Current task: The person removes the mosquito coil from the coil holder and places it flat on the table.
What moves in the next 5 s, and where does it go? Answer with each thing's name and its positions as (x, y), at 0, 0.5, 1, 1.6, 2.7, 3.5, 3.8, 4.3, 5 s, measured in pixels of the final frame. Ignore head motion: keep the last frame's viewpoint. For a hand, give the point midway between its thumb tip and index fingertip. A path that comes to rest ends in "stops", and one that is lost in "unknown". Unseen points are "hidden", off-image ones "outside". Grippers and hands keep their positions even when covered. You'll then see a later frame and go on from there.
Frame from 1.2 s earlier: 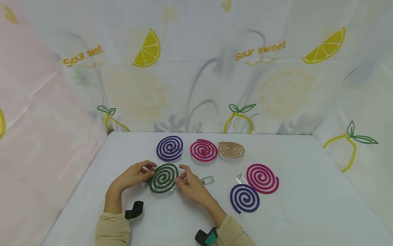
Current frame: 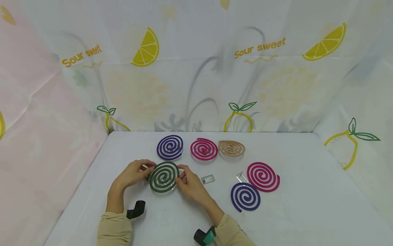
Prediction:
dark green mosquito coil: (164, 177) (164, 176) (166, 175) (171, 177) (178, 180) (189, 184) (193, 185) (199, 188) (206, 192)
left hand: (151, 169) (151, 167) (152, 166) (157, 167) (164, 170) (175, 174) (179, 175) (184, 178) (191, 182)
right hand: (173, 174) (174, 173) (176, 172) (181, 173) (188, 175) (198, 179) (202, 179) (206, 181) (213, 183)

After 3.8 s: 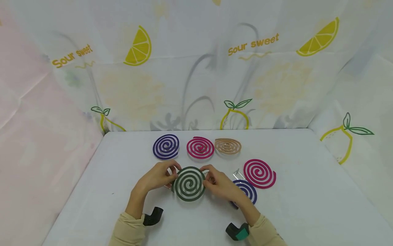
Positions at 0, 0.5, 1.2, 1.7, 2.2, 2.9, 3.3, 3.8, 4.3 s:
dark green mosquito coil: (190, 184) (195, 186) (202, 191) (205, 192) (208, 194) (210, 197) (210, 197) (211, 197) (211, 200)
left hand: (175, 175) (180, 177) (187, 181) (190, 183) (193, 185) (195, 188) stops
right hand: (198, 177) (202, 179) (210, 181) (213, 183) (215, 185) (217, 187) stops

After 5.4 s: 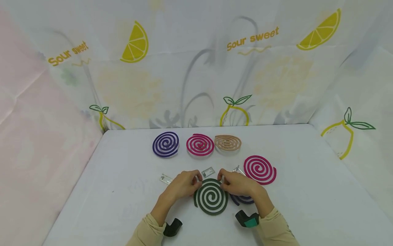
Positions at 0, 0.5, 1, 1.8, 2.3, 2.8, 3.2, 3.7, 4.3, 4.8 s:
left hand: (197, 183) (197, 172) (201, 151) (206, 142) (211, 140) (212, 143) (214, 144) (213, 141) (216, 144) (218, 139)
right hand: (216, 184) (217, 178) (228, 153) (241, 138) (238, 140) (236, 141) (235, 141) (236, 139) (238, 139) (241, 139)

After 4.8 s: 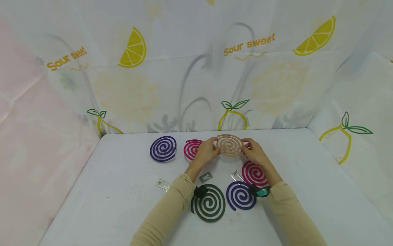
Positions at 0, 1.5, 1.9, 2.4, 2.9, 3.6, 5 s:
tan mosquito coil: (229, 145) (238, 146) (240, 146) (243, 147) (244, 150) stops
left hand: (216, 143) (226, 146) (228, 146) (230, 146) (232, 149) (236, 152) (237, 152)
right hand: (239, 144) (249, 144) (251, 146) (253, 146) (255, 147) stops

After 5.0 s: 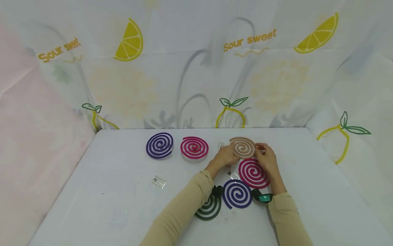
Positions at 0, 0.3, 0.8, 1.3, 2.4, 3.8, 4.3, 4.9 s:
left hand: (234, 150) (235, 151) (235, 150) (231, 147) (215, 145) (177, 142) stops
right hand: (254, 146) (255, 146) (254, 144) (250, 143) (233, 144) (209, 146) (206, 149) (205, 149)

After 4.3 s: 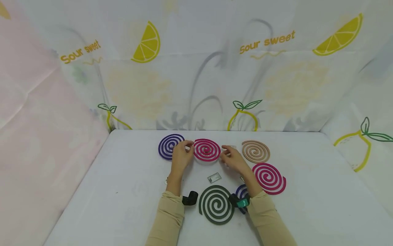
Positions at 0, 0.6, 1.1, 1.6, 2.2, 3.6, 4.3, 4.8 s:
pink mosquito coil: (206, 150) (206, 150) (207, 149) (207, 148) (204, 149) (202, 151) (196, 154) (192, 159)
left hand: (190, 145) (190, 147) (191, 145) (189, 144) (186, 145) (184, 146) (178, 149) (175, 153)
right hand: (218, 151) (217, 151) (217, 150) (217, 149) (215, 149) (213, 149) (207, 153) (202, 156)

